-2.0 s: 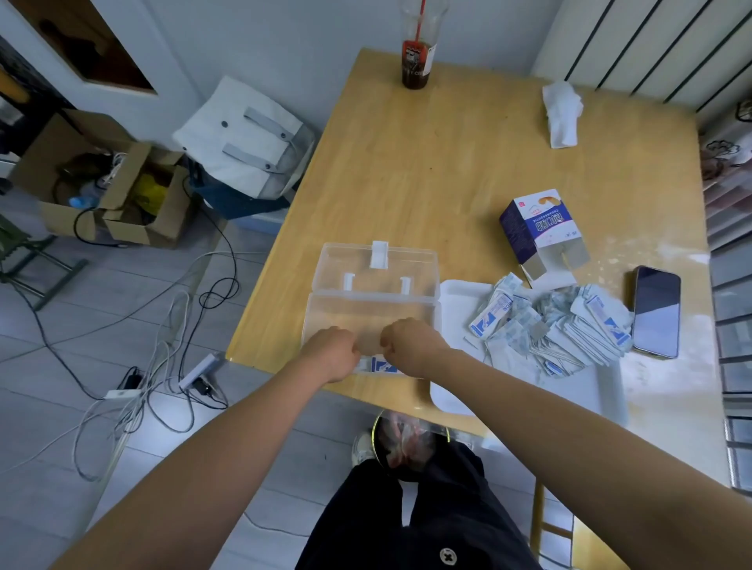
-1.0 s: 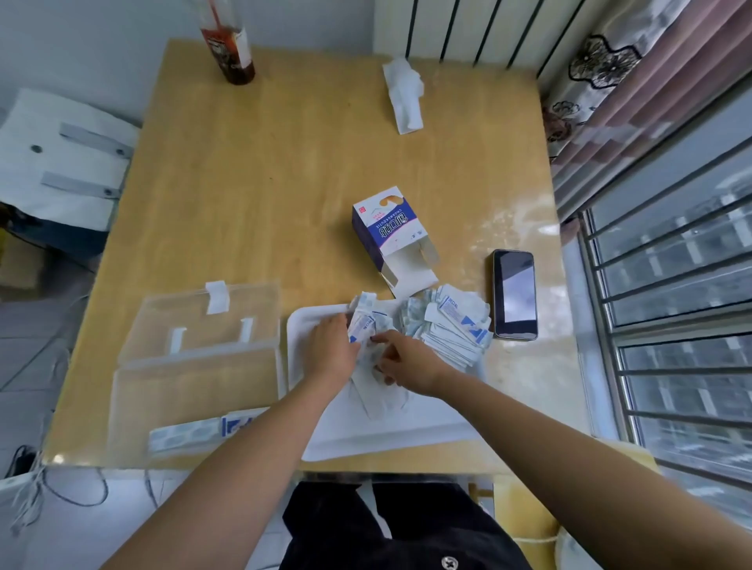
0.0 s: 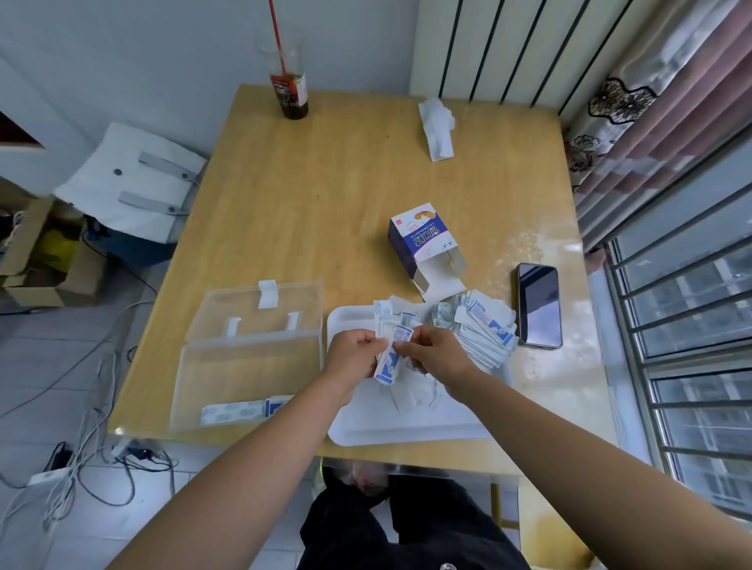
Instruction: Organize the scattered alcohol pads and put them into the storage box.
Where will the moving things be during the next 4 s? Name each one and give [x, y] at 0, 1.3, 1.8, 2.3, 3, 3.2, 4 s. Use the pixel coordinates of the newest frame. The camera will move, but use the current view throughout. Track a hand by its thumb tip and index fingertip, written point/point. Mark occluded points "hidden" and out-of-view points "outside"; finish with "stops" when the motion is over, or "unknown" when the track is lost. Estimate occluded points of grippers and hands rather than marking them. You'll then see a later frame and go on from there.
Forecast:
stack of blue-and-white pad packets: [392, 355] [401, 355] [377, 357] [379, 366] [365, 378] [389, 368] [417, 366]
left hand: [384, 340]/[388, 346] [389, 345]/[400, 347] [378, 363]/[388, 357] [387, 361]/[393, 367] [376, 355]/[383, 373] [394, 341]/[416, 367] [433, 342]/[437, 360]
right hand: [396, 346]/[405, 350] [412, 348]/[410, 352] [416, 329]/[437, 347] [389, 349]/[401, 362] [442, 328]/[436, 347] [407, 348]/[411, 358] [479, 320]/[490, 317]

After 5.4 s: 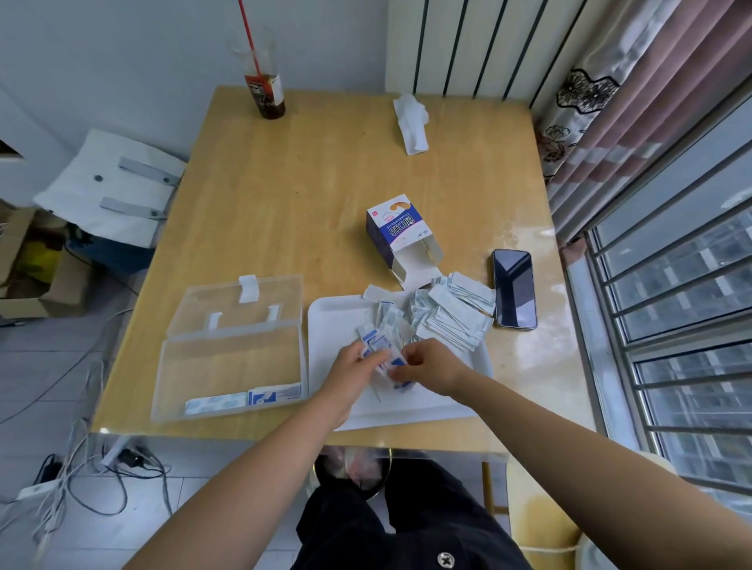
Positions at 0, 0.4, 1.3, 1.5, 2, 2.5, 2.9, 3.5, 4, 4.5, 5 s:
stack of blue-and-white pad packets: [383, 355] [396, 382] [399, 363] [374, 341] [263, 355] [249, 386] [252, 399] [252, 400] [251, 401] [271, 392] [271, 392]
left hand: [385, 349]/[392, 346] [382, 384]/[382, 371] [382, 364]/[382, 362] [356, 332]/[357, 340] [245, 332]/[245, 359] [213, 367]/[233, 368] [223, 387]/[216, 407] [223, 386]/[223, 402] [222, 384]/[229, 395] [252, 325]/[267, 322] [393, 324]/[404, 327]
right hand: [392, 372]/[406, 375] [420, 378]/[415, 370] [413, 366]/[416, 367] [387, 343]/[390, 346] [270, 352]/[261, 342] [266, 367]/[261, 363] [278, 381]/[281, 386] [270, 382]/[248, 373] [261, 392]/[249, 406] [300, 309]/[283, 317] [459, 305]/[469, 264]

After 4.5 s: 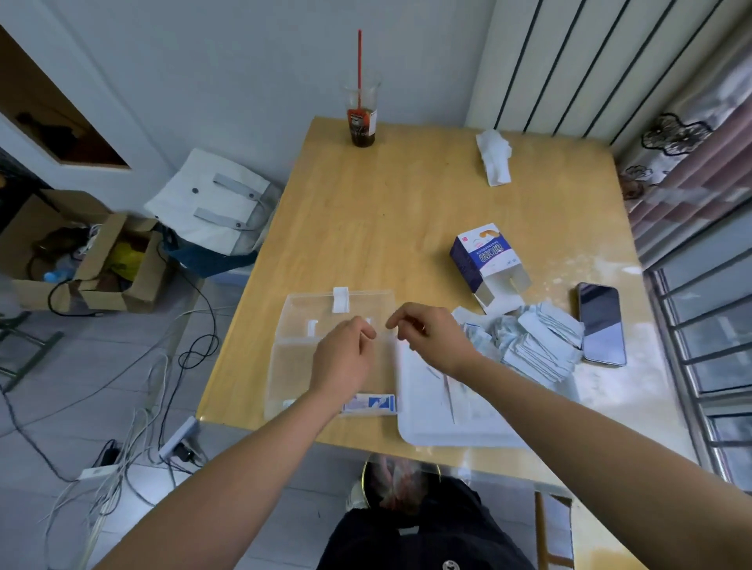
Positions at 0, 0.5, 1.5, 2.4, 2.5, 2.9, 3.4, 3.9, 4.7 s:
stack of pale green patterned pad packets: hidden hidden [510, 350] [513, 330] [509, 333] [482, 350] [467, 355] [460, 360] [465, 363]
left hand: [361, 333]/[372, 332] [486, 346]/[494, 350] [490, 351]/[483, 342] [515, 325]/[520, 349] [503, 324]/[517, 342] [476, 335]/[489, 341] [460, 349]/[468, 345] [444, 349]/[452, 346] [467, 334]/[484, 342]
right hand: [407, 323]/[390, 329] [548, 334]/[557, 294] [521, 367]/[532, 334] [518, 337]/[518, 340] [505, 341]/[516, 343] [490, 355]/[488, 345] [508, 350]/[506, 348] [512, 351]/[512, 348] [462, 355]/[473, 366]

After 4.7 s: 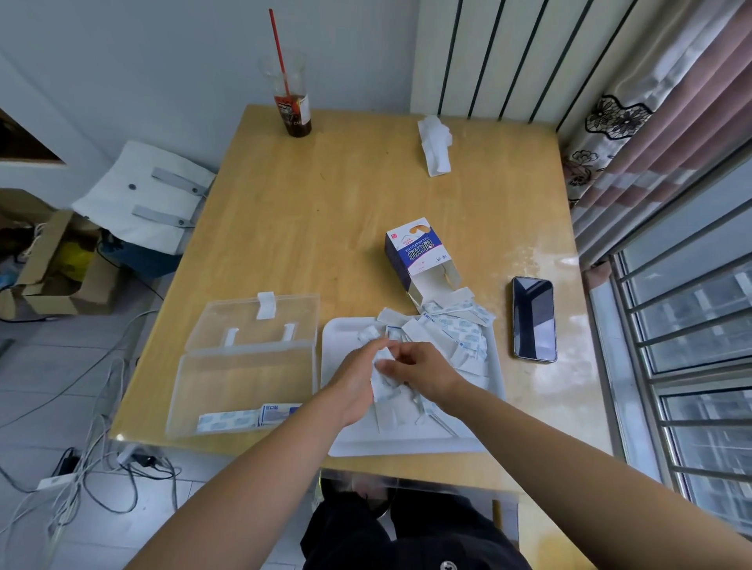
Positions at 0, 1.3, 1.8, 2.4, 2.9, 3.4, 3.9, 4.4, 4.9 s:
stack of pale green patterned pad packets: [383, 370] [369, 362] [373, 362] [377, 367] [384, 373] [390, 422] [396, 415] [323, 360] [222, 391]
left hand: [387, 340]/[407, 346] [379, 347]/[386, 356] [361, 345]/[357, 356] [381, 330]/[403, 342] [390, 362]/[402, 364] [372, 420]/[376, 411] [381, 412]/[385, 405] [304, 345]/[315, 345] [184, 373]/[179, 370]
right hand: [379, 363]/[389, 374] [415, 356]/[424, 370] [422, 369]/[438, 374] [378, 356]/[384, 356] [392, 388]/[406, 390] [416, 429]/[417, 410] [416, 419]/[411, 415] [352, 350]/[348, 354] [269, 377]/[254, 371]

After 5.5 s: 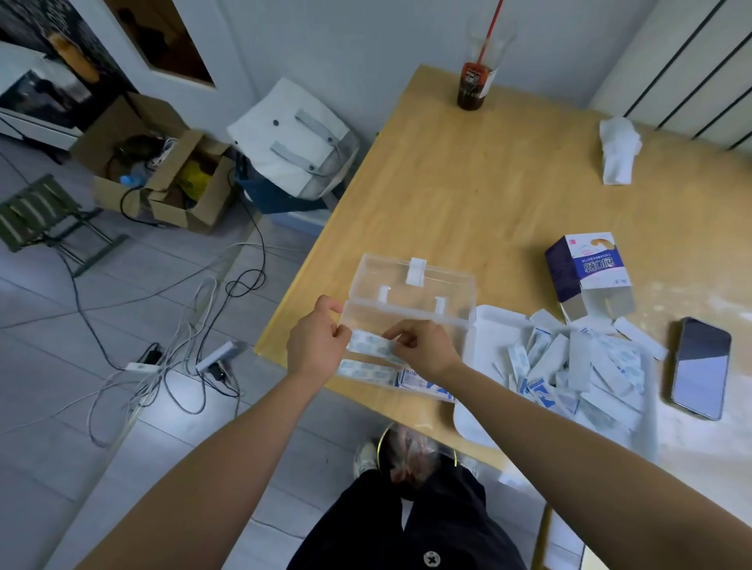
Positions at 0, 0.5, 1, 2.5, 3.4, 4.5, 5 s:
stack of pale green patterned pad packets: [374, 346] [367, 371] [389, 377] [377, 378] stops
stack of blue-and-white pad packets: hidden hidden hidden [557, 378] [534, 371] [540, 349] [527, 357]
left hand: [339, 323]/[337, 308] [361, 321]/[363, 302] [378, 354]/[369, 361] [560, 371]/[573, 372] [548, 363]/[554, 366] [543, 341]/[550, 345] [532, 354]/[537, 356]
right hand: [400, 347]/[386, 340] [387, 365]/[376, 364] [424, 370]/[416, 366] [556, 391]/[570, 395] [587, 372]/[606, 364] [605, 356]/[573, 363] [594, 368]/[565, 377]

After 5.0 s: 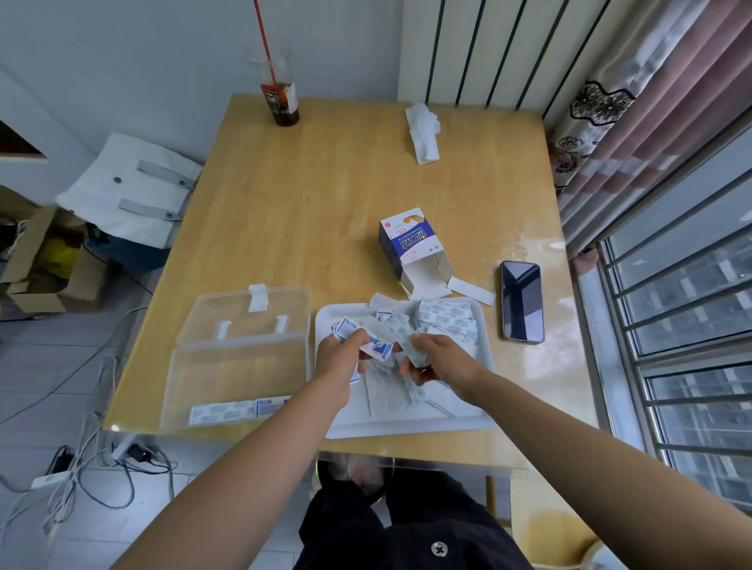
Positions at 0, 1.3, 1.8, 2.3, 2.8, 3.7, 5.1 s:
stack of blue-and-white pad packets: [360, 343] [372, 367] [383, 373] [385, 376] [394, 373] [393, 369] [397, 391]
left hand: [364, 339]/[367, 340] [377, 359]/[393, 357] [384, 371]/[398, 369] [388, 373]/[400, 373] [399, 367]/[409, 368] [386, 350]/[410, 357] [376, 387]/[380, 384]
right hand: [415, 334]/[395, 351] [387, 357]/[396, 354] [421, 389]/[436, 374] [452, 368]/[462, 351] [452, 367]/[465, 359] [401, 369]/[412, 361] [411, 392]/[409, 388]

